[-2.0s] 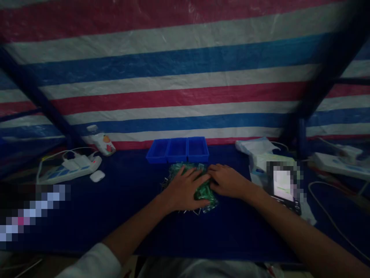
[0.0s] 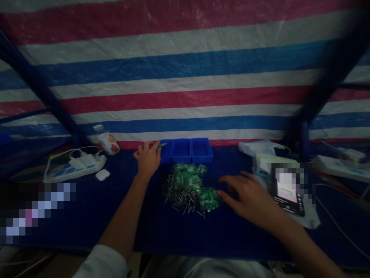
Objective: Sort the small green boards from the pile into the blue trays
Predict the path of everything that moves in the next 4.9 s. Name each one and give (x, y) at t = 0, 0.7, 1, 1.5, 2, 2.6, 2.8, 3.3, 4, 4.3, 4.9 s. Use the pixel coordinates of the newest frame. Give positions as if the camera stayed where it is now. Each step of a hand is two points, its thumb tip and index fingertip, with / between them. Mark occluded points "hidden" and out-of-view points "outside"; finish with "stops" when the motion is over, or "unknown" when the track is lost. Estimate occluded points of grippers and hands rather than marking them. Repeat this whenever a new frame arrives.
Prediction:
small green board in clear bag: (201, 169) (201, 169) (201, 169) (201, 170) (201, 170) (200, 164) (203, 164) (201, 166) (203, 165) (203, 166) (162, 140)
left hand: (161, 147)/(160, 140) (185, 158)/(187, 152) (193, 170)/(196, 167) (197, 173)/(195, 171) (196, 171)/(196, 168) (198, 165)/(197, 166) (197, 164)/(196, 165) (200, 170)/(198, 172) (200, 169)/(197, 172) (201, 171)/(195, 175) (160, 145)/(161, 138)
right hand: (219, 189)/(218, 183) (217, 178)/(211, 174) (209, 172)/(200, 169) (208, 174)/(202, 172) (206, 175)/(201, 167) (203, 171)/(199, 161) (202, 170)/(204, 149) (204, 170)/(204, 173) (204, 170)/(207, 174) (204, 171)/(209, 176) (199, 181)/(199, 183)

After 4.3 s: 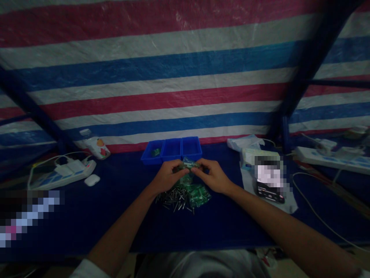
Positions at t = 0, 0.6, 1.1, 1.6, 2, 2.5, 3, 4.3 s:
small green board in clear bag: (188, 164) (150, 142) (156, 152) stops
small green board in clear bag: hidden hidden hidden hidden (183, 170) (184, 167) (190, 162) (179, 153)
left hand: (189, 169)/(184, 174) (149, 147)/(150, 140) (162, 153)/(160, 148) (171, 158)/(172, 153) (186, 177)/(186, 165) (185, 167)/(181, 171) (183, 166)/(184, 154) (174, 157)/(178, 156)
right hand: (191, 169)/(196, 173) (188, 179)/(189, 182) (188, 190)/(184, 178) (191, 178)/(185, 176) (192, 167)/(192, 162) (190, 172)/(189, 171) (195, 164)/(194, 164) (205, 155)/(199, 159)

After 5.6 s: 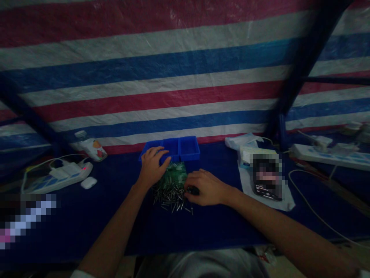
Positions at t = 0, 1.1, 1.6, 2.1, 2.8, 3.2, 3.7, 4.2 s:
small green board in clear bag: (194, 189) (194, 179) (188, 176) (182, 171) (176, 163) (167, 152) (149, 145) (152, 152)
left hand: (169, 157)/(169, 152) (182, 168)/(185, 165) (190, 177)/(190, 174) (183, 167)/(183, 168) (178, 161)/(178, 163) (170, 154)/(169, 156) (144, 148)/(145, 143) (154, 154)/(155, 152)
right hand: (187, 195)/(188, 193) (191, 183)/(185, 181) (188, 171)/(189, 169) (185, 174)/(189, 175) (182, 196)/(191, 190) (180, 236)/(182, 215) (180, 231)/(186, 209) (188, 216)/(195, 206)

